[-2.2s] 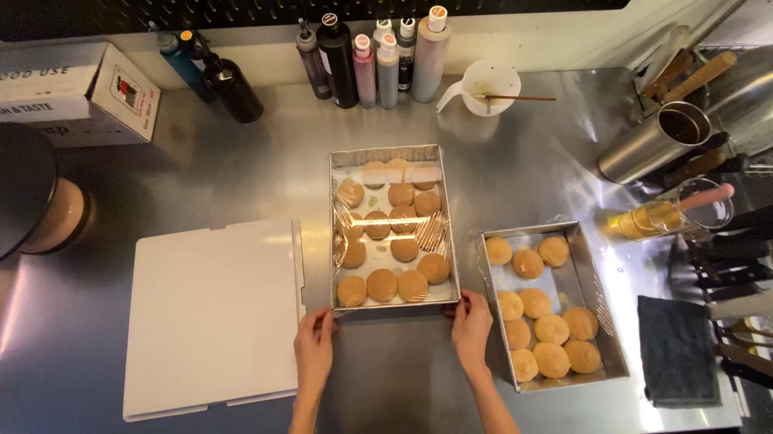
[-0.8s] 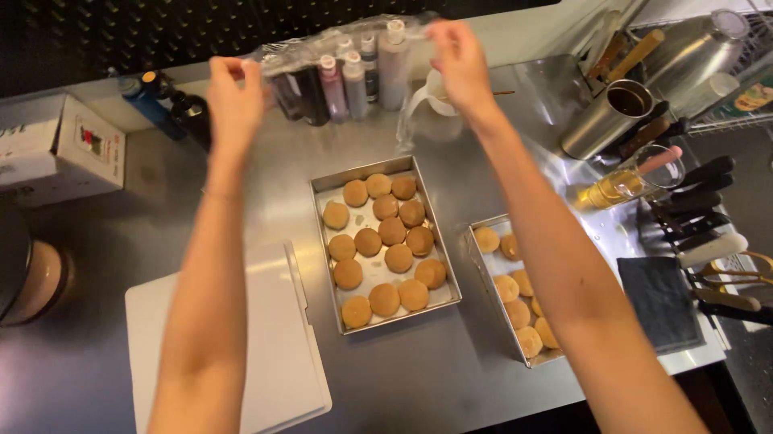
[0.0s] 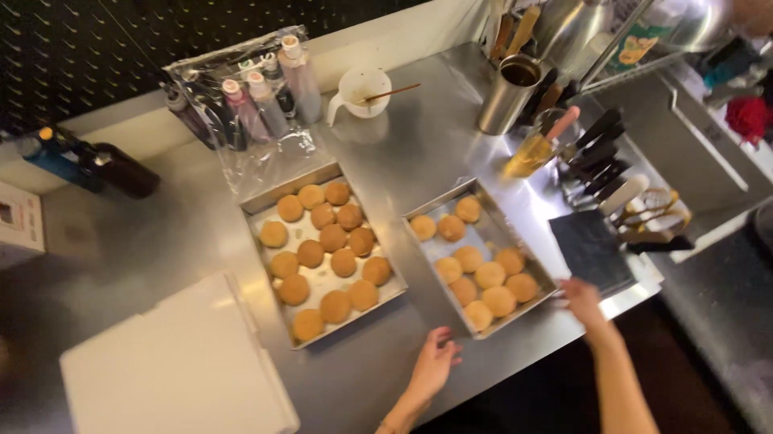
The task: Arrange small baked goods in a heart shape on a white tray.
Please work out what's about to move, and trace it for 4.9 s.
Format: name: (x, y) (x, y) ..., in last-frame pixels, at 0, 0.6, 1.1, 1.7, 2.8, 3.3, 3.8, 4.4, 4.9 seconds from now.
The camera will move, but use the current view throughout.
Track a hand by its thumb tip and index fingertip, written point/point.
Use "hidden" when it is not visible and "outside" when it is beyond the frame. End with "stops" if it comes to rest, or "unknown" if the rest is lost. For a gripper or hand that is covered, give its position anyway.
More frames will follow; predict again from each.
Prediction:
white square tray: (179, 374) (179, 374) (179, 374) hidden (195, 401) (197, 397) (185, 429) (189, 403) (191, 402)
small sheet of clear plastic wrap: (479, 257) (479, 257) (407, 133) (446, 140) (413, 149) stops
large metal baking pan: (321, 253) (321, 253) (321, 253) (321, 253) (300, 264) (308, 258) stops
small metal baking pan: (481, 258) (486, 258) (489, 266) (445, 261) (457, 246) stops
left hand: (449, 342)/(450, 332) (489, 341)/(503, 334) (490, 340)/(495, 341) (435, 327)/(445, 331) outside outside outside outside outside
right hand: (565, 296)/(555, 281) (590, 283)/(568, 267) (439, 82)/(433, 69) (538, 161)/(537, 147) (382, 302)/(393, 294) (296, 406)/(300, 387) (298, 418)/(300, 394) (303, 397)/(308, 376) (322, 281)/(312, 261)

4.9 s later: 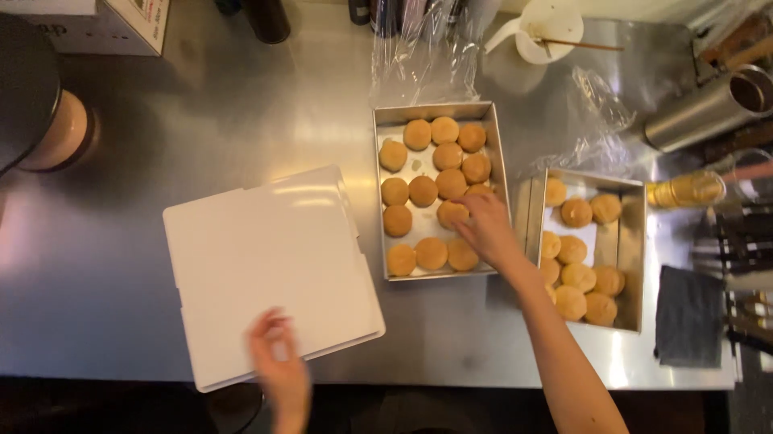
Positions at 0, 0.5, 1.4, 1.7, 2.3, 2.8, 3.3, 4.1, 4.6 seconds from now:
round golden-brown bun: (397, 221) (397, 221) (422, 203) (302, 231) (289, 240) (268, 231) stops
left hand: (286, 327)/(282, 320) (366, 361)/(354, 351) (228, 370)/(216, 363) (191, 351)/(185, 343) (284, 261)/(259, 216) (281, 247)/(254, 207) (260, 313)/(224, 297) (211, 341)/(194, 334) (320, 272)/(308, 261)
right hand: (459, 221)/(460, 196) (413, 221)/(419, 200) (394, 217)/(417, 199) (272, 249)/(286, 216) (338, 258)/(349, 240) (483, 289)/(488, 273) (475, 224)/(472, 193) (479, 199)/(489, 173) (640, 290)/(660, 274)

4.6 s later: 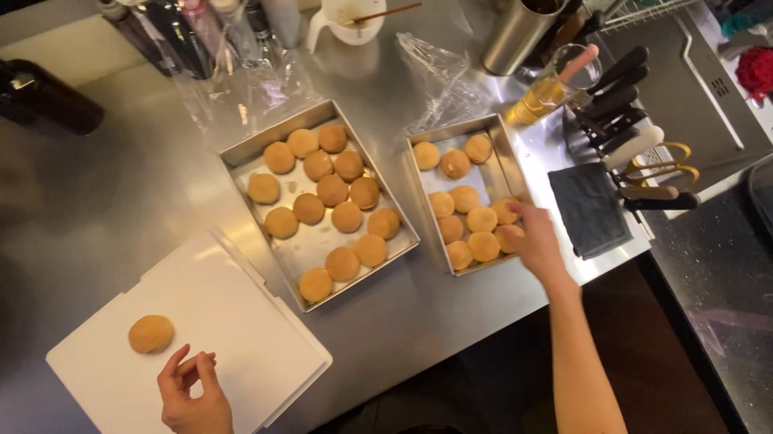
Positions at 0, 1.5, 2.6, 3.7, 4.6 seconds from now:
round golden-brown bun: (151, 334) (151, 334) (102, 355) (102, 343) (102, 343)
round golden bun: (465, 199) (66, 342) (14, 382) (62, 351) (62, 351)
left hand: (201, 357)/(185, 352) outside (92, 371)/(41, 342) (116, 393)/(70, 394) (103, 424)/outside
right hand: (501, 227)/(510, 206) (99, 354)/(80, 314) (120, 370)/(91, 330) (489, 224)/(499, 203) (471, 219)/(485, 198)

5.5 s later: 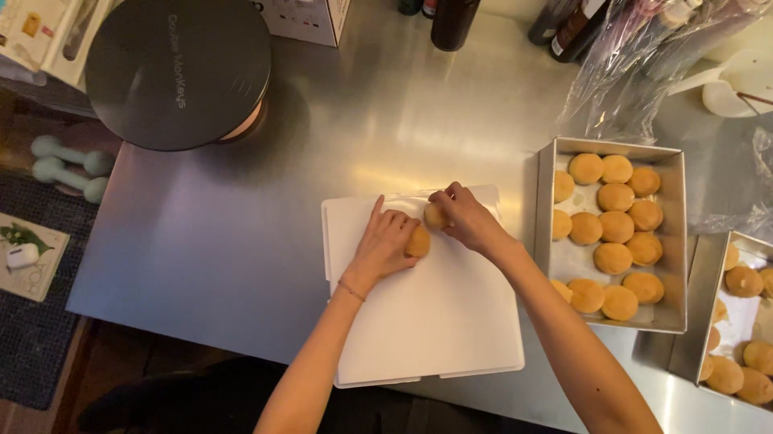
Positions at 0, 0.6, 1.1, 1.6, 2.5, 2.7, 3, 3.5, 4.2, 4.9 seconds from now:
round golden bun: (415, 236) (385, 229) (387, 222) (392, 223) stops
round golden bun: (436, 216) (436, 218) (436, 217) (437, 215) (440, 220) (456, 224) stops
round golden-brown bun: (646, 215) (646, 215) (646, 215) (646, 215) (646, 215) (646, 215) (646, 215) (646, 215) (662, 216) (597, 269)
round golden-brown bun: (743, 281) (743, 281) (743, 281) (743, 281) (743, 281) (743, 281) (743, 281) (743, 281) (743, 281) (755, 261)
left hand: (416, 259)/(417, 221) (389, 248)/(382, 204) (394, 243)/(384, 200) (406, 254)/(393, 207) (429, 266)/(406, 218) (407, 276)/(379, 237) (416, 242)/(383, 217) (662, 223)/(688, 201) (647, 226)/(673, 201) (625, 285)/(595, 250)
right hand: (443, 230)/(433, 201) (439, 243)/(444, 201) (434, 242)/(443, 201) (465, 234)/(459, 197) (453, 223)/(452, 203) (464, 225)/(465, 204) (577, 283)/(580, 255) outside outside (730, 258)/(761, 241)

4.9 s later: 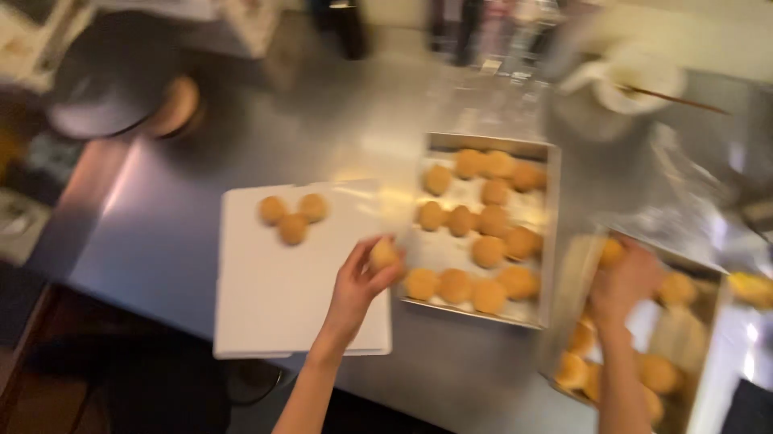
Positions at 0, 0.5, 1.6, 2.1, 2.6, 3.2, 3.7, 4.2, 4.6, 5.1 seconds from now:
round golden-brown bun: (292, 229) (292, 229) (292, 229) (292, 229) (292, 229) (292, 229) (274, 233) (253, 237) (262, 241) (262, 241)
round golden bun: (272, 210) (272, 210) hidden hidden hidden (278, 222) (267, 223) (243, 220) stops
round golden-brown bun: (384, 254) (201, 313) (223, 225) (214, 220) (208, 241) (216, 232) (234, 235) (224, 240) stops
round golden-brown bun: (640, 275) (347, 217) (241, 214) (234, 215) (231, 216) (213, 211) stops
left hand: (395, 268)/(390, 239) (183, 313)/(206, 296) (223, 229)/(235, 223) (210, 220)/(229, 218) (212, 244)/(220, 238) (228, 240)/(209, 219) (240, 246)/(231, 225) (238, 250)/(214, 225) (238, 255)/(209, 229) (234, 262)/(204, 240)
right hand: (616, 270)/(643, 254) (343, 239)/(359, 204) (246, 235)/(237, 198) (243, 232)/(239, 192) (241, 230)/(247, 202) (270, 201)/(266, 190) (264, 212)/(252, 199) (258, 221)/(248, 203) (255, 266)/(258, 243) (247, 262)/(251, 233)

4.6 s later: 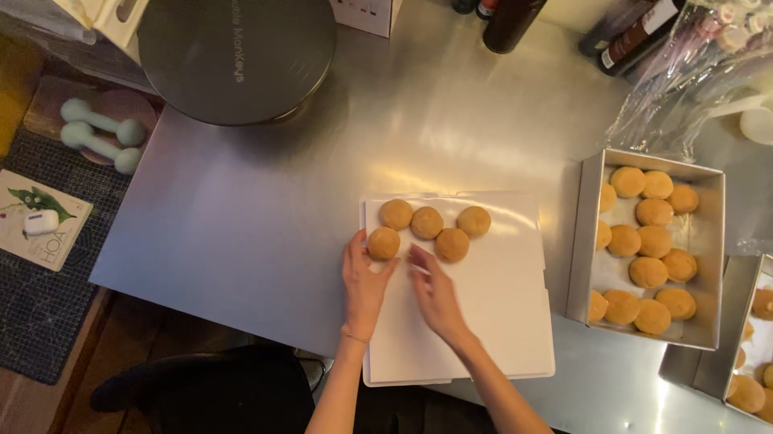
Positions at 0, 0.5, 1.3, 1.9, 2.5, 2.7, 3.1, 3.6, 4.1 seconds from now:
left hand: (398, 259)/(366, 230) (396, 267)/(361, 242) (368, 246)/(367, 233) (357, 266)/(357, 248) (393, 260)/(366, 221) (395, 258)/(372, 220) (400, 248)/(372, 213) (428, 241)/(442, 213) (405, 215)/(401, 183)
right hand: (418, 271)/(417, 245) (406, 267)/(408, 235) (404, 265)/(402, 243) (404, 254)/(402, 235) (410, 229)/(387, 203) (411, 232)/(390, 205) (456, 199)/(449, 171) (443, 263)/(450, 213) (445, 246)/(452, 205)

